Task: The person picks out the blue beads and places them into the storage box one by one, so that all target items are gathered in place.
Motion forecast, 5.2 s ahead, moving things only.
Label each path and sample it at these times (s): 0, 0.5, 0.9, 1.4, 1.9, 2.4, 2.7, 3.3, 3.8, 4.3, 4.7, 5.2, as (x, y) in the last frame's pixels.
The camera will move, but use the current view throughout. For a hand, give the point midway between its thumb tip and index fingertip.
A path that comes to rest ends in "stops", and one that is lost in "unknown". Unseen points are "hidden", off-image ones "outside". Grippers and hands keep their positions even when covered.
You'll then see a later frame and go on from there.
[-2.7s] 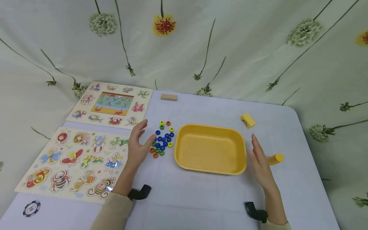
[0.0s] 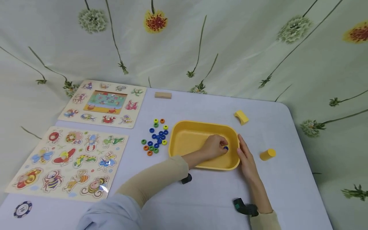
blue bead: (152, 130) (152, 130) (152, 130) (152, 130) (152, 130) (197, 129) (221, 142) (222, 147) stops
left hand: (220, 147) (178, 133) (143, 126) (144, 127) (146, 128) (190, 129) (216, 142) (216, 146) (165, 131) (147, 131) (148, 133) (149, 134)

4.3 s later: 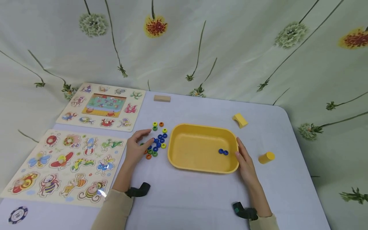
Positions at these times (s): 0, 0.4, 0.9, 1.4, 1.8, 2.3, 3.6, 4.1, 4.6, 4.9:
blue bead: (153, 140) (153, 140) (153, 139) (209, 139) (218, 148) stops
blue bead: (157, 141) (157, 141) (157, 141) (157, 141) (157, 141) (157, 141) (156, 140) (155, 133) (208, 140) (212, 146)
left hand: (145, 134) (146, 136) (147, 137) (202, 139) (212, 148) (210, 147) (150, 138) (151, 132) (201, 141) (205, 146)

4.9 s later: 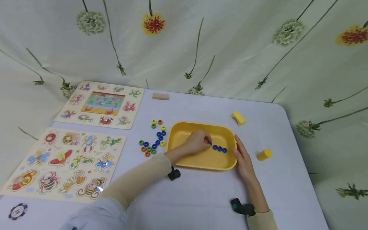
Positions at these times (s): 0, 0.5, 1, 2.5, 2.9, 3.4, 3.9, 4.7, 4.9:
blue bead: (159, 134) (159, 134) (159, 134) (171, 126) (208, 143) (215, 149) stops
left hand: (203, 143) (206, 144) (152, 127) (165, 127) (201, 144) (208, 149) (189, 145) (152, 139) (152, 141)

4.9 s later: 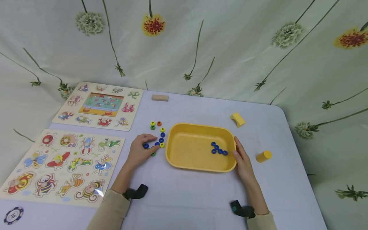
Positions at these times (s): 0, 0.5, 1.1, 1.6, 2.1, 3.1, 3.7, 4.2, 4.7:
blue bead: (157, 144) (161, 135) (210, 145) stops
blue bead: (161, 140) (161, 140) (161, 140) (161, 140) (161, 140) (161, 140) (180, 132) (208, 143) (208, 144)
left hand: (152, 142) (157, 134) (203, 146) (204, 145) (151, 132) (155, 139) (177, 133) (201, 143) (183, 132)

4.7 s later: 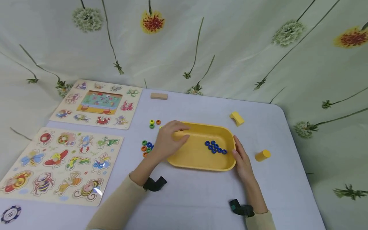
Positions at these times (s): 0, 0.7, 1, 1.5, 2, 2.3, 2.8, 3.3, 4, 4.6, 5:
blue bead: (163, 133) (163, 133) (163, 133) (163, 133) (194, 135) (204, 144) (205, 146) stops
blue bead: (149, 144) (149, 144) (149, 144) (149, 144) (149, 144) (149, 144) (149, 144) (149, 144) (149, 144) (151, 140) (191, 133)
left hand: (182, 131) (157, 132) (158, 132) (157, 132) (188, 135) (199, 145) (200, 146) (147, 135) (147, 139) (147, 138) (184, 133)

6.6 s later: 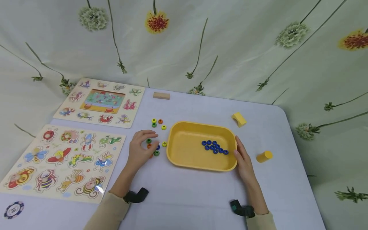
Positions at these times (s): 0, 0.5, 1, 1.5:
blue bead: (158, 147) (158, 147) (157, 147) (167, 132)
left hand: (151, 138) (154, 143) (152, 145) (161, 133)

